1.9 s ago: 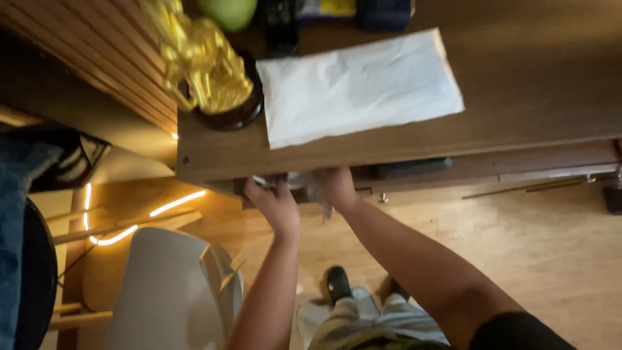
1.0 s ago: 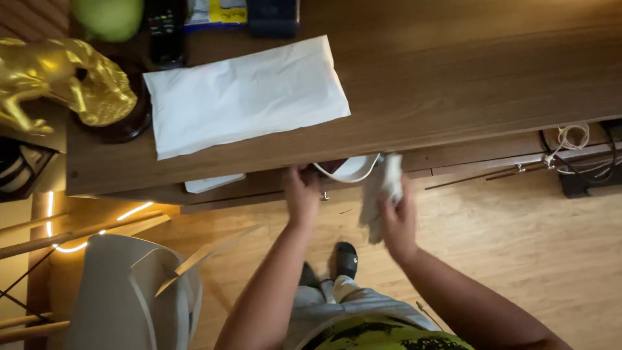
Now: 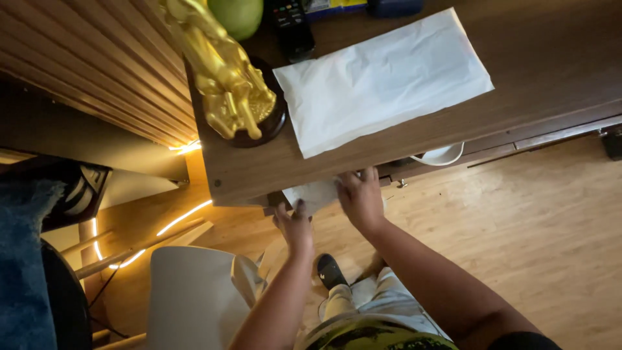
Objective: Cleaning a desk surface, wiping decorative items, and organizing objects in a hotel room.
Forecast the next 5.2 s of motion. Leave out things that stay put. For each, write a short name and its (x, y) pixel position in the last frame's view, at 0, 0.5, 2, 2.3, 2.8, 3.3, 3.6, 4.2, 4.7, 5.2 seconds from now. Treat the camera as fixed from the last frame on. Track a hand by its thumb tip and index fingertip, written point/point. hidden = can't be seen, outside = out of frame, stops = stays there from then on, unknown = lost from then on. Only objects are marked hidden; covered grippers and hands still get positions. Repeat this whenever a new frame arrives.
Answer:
white wiping cloth: (342, 187) (357, 198) (367, 193) (362, 193) (315, 191) (291, 197) (290, 206) (260, 269) outside outside
white square box: (311, 194) (304, 194) (309, 188) (313, 188) (313, 186) (304, 190) (292, 182) stops
left hand: (300, 201)/(288, 204) (301, 202)/(290, 200) (308, 200)/(297, 199) (310, 200)/(299, 201) (303, 205)/(290, 197) (298, 210)/(277, 194) (296, 221)/(285, 203) (296, 275)/(269, 251) outside/(254, 348) outside
right hand: (331, 191)/(331, 182) (315, 202)/(312, 202) (323, 182)/(323, 181) (322, 192)/(321, 186) (312, 206)/(303, 196) (301, 200)/(298, 189) (289, 213)/(288, 197) (279, 280)/(272, 249) outside/(266, 349) outside

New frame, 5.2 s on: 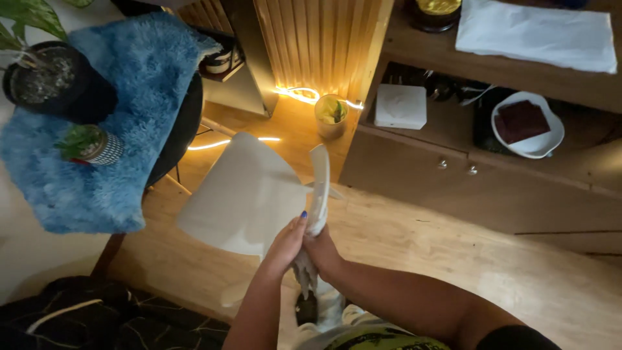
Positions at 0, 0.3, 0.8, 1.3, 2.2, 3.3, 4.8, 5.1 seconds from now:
white wiping cloth: (308, 258) (299, 260) (334, 274) (409, 293) (371, 235) (135, 155) (106, 158) (125, 165)
white chair: (251, 199) (250, 201) (274, 200) (315, 201) (369, 243) stops
succulent in patterned pot: (92, 146) (92, 146) (92, 146) (92, 146) (92, 146) (92, 146) (97, 130) (132, 127)
left hand: (311, 213)/(310, 221) (303, 231)/(304, 231) (349, 262)/(340, 250) (432, 281)/(413, 270) (367, 220)/(355, 214) (126, 154)/(126, 151) (76, 137)/(86, 137) (110, 127)/(120, 123)
right hand: (294, 233)/(307, 220) (287, 237)/(303, 224) (329, 250)/(342, 235) (413, 266)/(423, 251) (367, 229)/(387, 214) (131, 150)/(147, 136) (89, 153)/(107, 112) (114, 152)/(147, 107)

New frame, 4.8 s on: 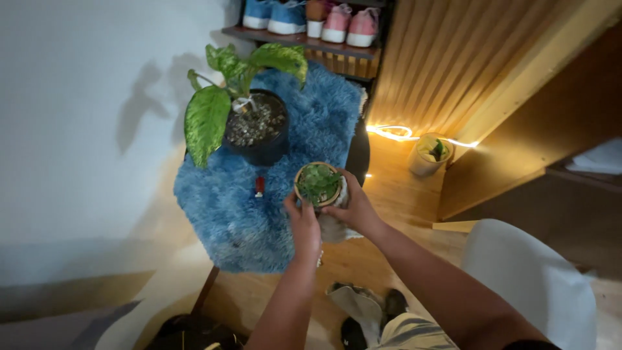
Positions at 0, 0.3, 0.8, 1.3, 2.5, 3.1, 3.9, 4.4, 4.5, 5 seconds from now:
white wiping cloth: (335, 219) (384, 234) (589, 258) outside outside outside outside outside stops
succulent in patterned pot: (319, 186) (373, 187) (577, 209) outside outside outside outside outside outside outside
left hand: (305, 194)/(299, 191) (363, 190)/(352, 181) (591, 206)/(557, 190) outside outside outside outside outside outside outside
right hand: (319, 212)/(335, 168) (372, 219)/(408, 169) (578, 236)/outside outside outside outside outside outside outside outside

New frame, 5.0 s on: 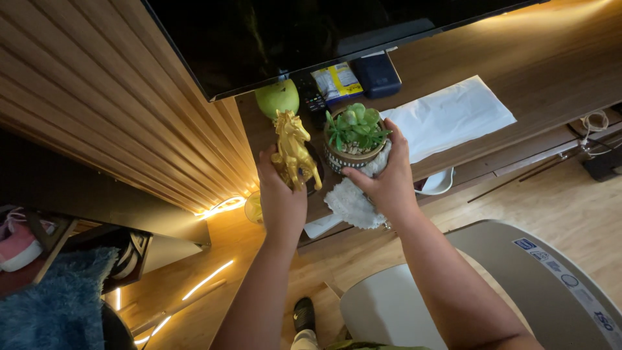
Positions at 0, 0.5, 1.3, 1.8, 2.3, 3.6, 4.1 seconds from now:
white wiping cloth: (356, 202) (349, 193) (346, 232) (232, 322) (158, 330) (242, 248) (233, 243)
left hand: (298, 173)/(272, 147) (300, 166)/(259, 135) (308, 236)/(267, 203) (228, 339)/(226, 318) (134, 342)/(139, 328) (226, 249)/(219, 230) (217, 251)/(216, 242)
right hand: (340, 172)/(387, 120) (344, 170)/(396, 124) (331, 224)/(372, 182) (214, 322)/(225, 283) (173, 332)/(183, 299) (240, 250)/(239, 248) (233, 234)/(239, 228)

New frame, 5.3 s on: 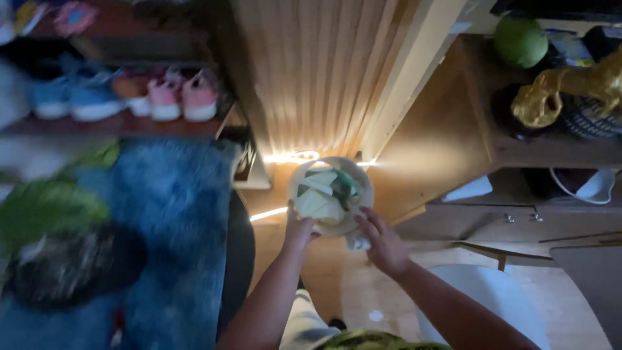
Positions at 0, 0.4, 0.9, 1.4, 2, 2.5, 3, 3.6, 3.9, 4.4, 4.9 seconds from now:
white wiping cloth: (359, 241) (372, 274) outside outside (198, 307) (174, 292) (175, 293) (208, 285) (206, 289) (183, 292) (173, 296)
beige container with folded leaves: (330, 196) (345, 203) (315, 228) (171, 293) (161, 323) (128, 327) (87, 340) (67, 235) (82, 216) (74, 215) (57, 214)
leafy plant in black pot: (73, 262) (73, 262) (73, 262) (73, 262) (73, 262) (66, 267) (105, 250) (169, 208) (182, 217) (161, 217) (160, 218)
left hand: (317, 219)/(290, 199) (328, 252)/(297, 218) (257, 313)/(227, 266) outside outside outside outside outside (16, 258)/outside (17, 253)/(4, 243) (9, 251)/outside
right hand: (371, 247)/(355, 216) (384, 270)/(371, 261) (305, 348)/(294, 349) outside (169, 272)/(189, 277) (131, 264)/(163, 255) (163, 256)/(169, 266) (222, 257)/(218, 268) (220, 245)/(214, 252) (187, 243)/(196, 245) (180, 247)/(185, 251)

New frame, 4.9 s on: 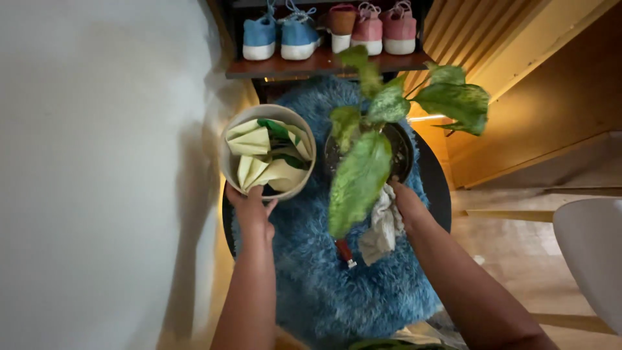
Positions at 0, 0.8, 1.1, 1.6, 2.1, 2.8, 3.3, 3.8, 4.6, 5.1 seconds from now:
white wiping cloth: (381, 228) (378, 236) (374, 269) (373, 275) (451, 266) outside outside outside outside outside
beige container with folded leaves: (267, 153) (262, 160) stops
small red lighter: (346, 253) (346, 253) (346, 253) (345, 246) (430, 256) outside outside outside outside outside
left hand: (259, 182)/(228, 178) (247, 186)/(226, 195) (322, 241)/(318, 233) (348, 244)/(343, 237) (441, 261)/(435, 246) outside outside outside outside outside
right hand: (389, 181)/(380, 187) (372, 184)/(374, 190) (353, 237)/(350, 233) (359, 240)/(353, 233) (428, 240)/(437, 230) outside outside outside outside outside

